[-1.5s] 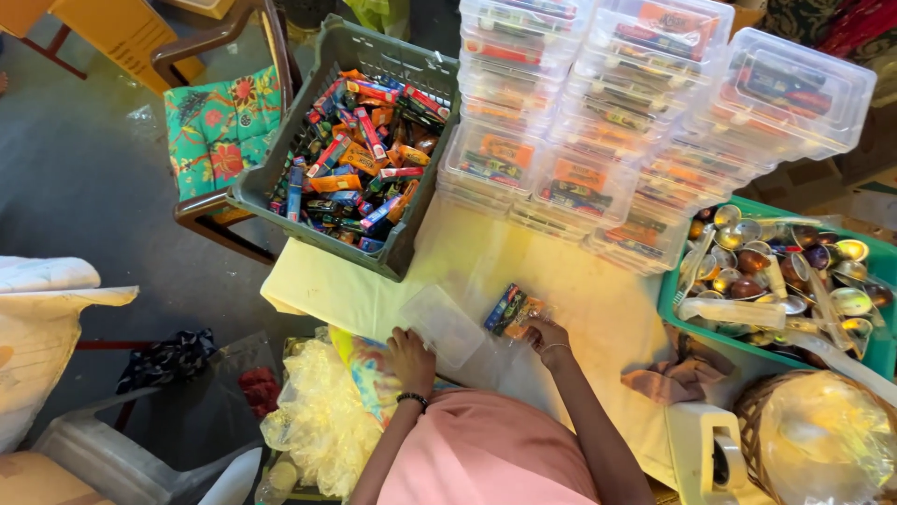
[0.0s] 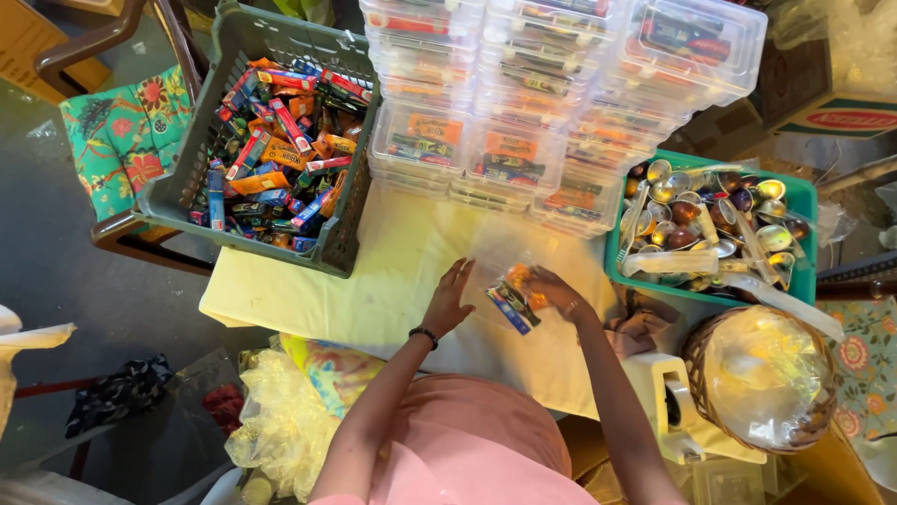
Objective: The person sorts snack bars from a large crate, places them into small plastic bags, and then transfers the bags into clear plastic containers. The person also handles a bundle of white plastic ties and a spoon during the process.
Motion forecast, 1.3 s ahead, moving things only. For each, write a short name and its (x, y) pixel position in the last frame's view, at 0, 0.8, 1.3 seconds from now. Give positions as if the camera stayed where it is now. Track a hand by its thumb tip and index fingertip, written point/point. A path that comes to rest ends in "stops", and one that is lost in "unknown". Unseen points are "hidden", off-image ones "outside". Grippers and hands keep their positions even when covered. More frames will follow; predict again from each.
bunch of orange and blue snack bars: (517, 299) (494, 297) (497, 297)
left hand: (474, 310)/(473, 260) (467, 305)/(485, 276) (475, 292)/(481, 271)
right hand: (529, 279)/(530, 265) (510, 280)/(506, 271) (515, 313)/(509, 290)

